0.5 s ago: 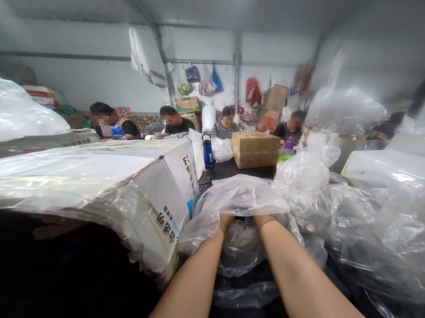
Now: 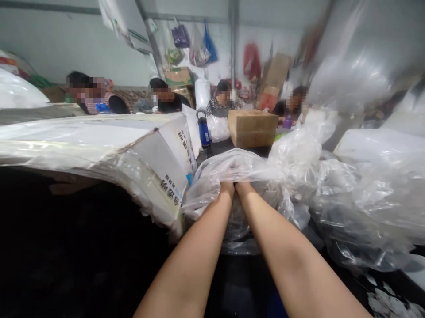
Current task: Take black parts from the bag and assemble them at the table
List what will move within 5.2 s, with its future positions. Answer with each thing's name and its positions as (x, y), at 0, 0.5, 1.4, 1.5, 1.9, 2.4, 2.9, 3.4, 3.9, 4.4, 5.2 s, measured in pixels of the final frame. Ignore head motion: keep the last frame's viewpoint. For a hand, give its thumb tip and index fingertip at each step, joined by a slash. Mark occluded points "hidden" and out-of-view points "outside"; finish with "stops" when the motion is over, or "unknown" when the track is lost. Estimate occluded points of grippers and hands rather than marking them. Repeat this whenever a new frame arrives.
handful of small black parts: hidden (242, 192) outside outside outside outside outside stops
wooden stick: (314, 305) (314, 305) (314, 305) (314, 305) (314, 305) (314, 305) (314, 305) (314, 305) outside (306, 283) outside
small dark-handled screwdriver: hidden hidden outside outside outside outside outside outside (342, 294) (339, 268) hidden

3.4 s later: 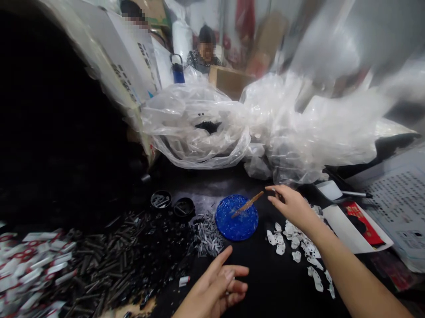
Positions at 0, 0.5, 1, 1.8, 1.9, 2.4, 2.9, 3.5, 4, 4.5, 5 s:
wooden stick: (248, 204) (249, 212) (248, 196) (252, 212) (253, 207) (242, 209) (246, 216) (264, 206) (262, 192) (253, 194) (247, 198)
small dark-handled screwdriver: (277, 233) (273, 207) (276, 194) hidden hidden hidden hidden hidden hidden hidden hidden
left hand: (233, 264)/(231, 247) (234, 252)/(228, 242) (236, 245)/(230, 236) (235, 247)/(231, 235) (235, 249)/(232, 235) (236, 249)/(232, 234) (236, 252)/(234, 237) (236, 252)/(235, 238) (234, 245)/(232, 235) stops
right hand: (270, 198)/(265, 193) (268, 207)/(268, 208) (264, 194)/(265, 197) (274, 209)/(270, 210) (277, 206)/(273, 207) (262, 199)/(259, 204) (271, 204)/(270, 207) (287, 198)/(286, 199) (281, 191)/(281, 193) (271, 193)/(271, 195) (264, 193)/(265, 194)

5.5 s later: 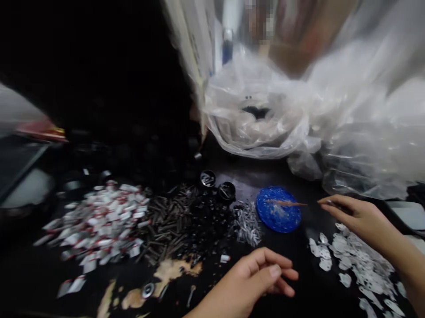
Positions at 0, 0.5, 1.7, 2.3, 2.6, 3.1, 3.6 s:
round black plastic housing: (226, 191) (225, 190) (120, 296) (107, 302) (136, 294) (68, 256) (110, 234)
small dark-handled screwdriver: hidden hidden (230, 269) (190, 291) (161, 306) (183, 231) hidden
left hand: (277, 264)/(285, 263) (158, 317)/(172, 292) (110, 302)/(128, 268) (93, 307)/(121, 279) (120, 312)/(142, 271) (55, 256)/(79, 232) (100, 230)/(120, 214)
right hand: (319, 206)/(316, 205) (219, 195)/(227, 183) (228, 269)/(229, 266) (134, 275)/(135, 264) (138, 315)/(132, 304) (173, 236)/(177, 212) (153, 226)/(153, 211)

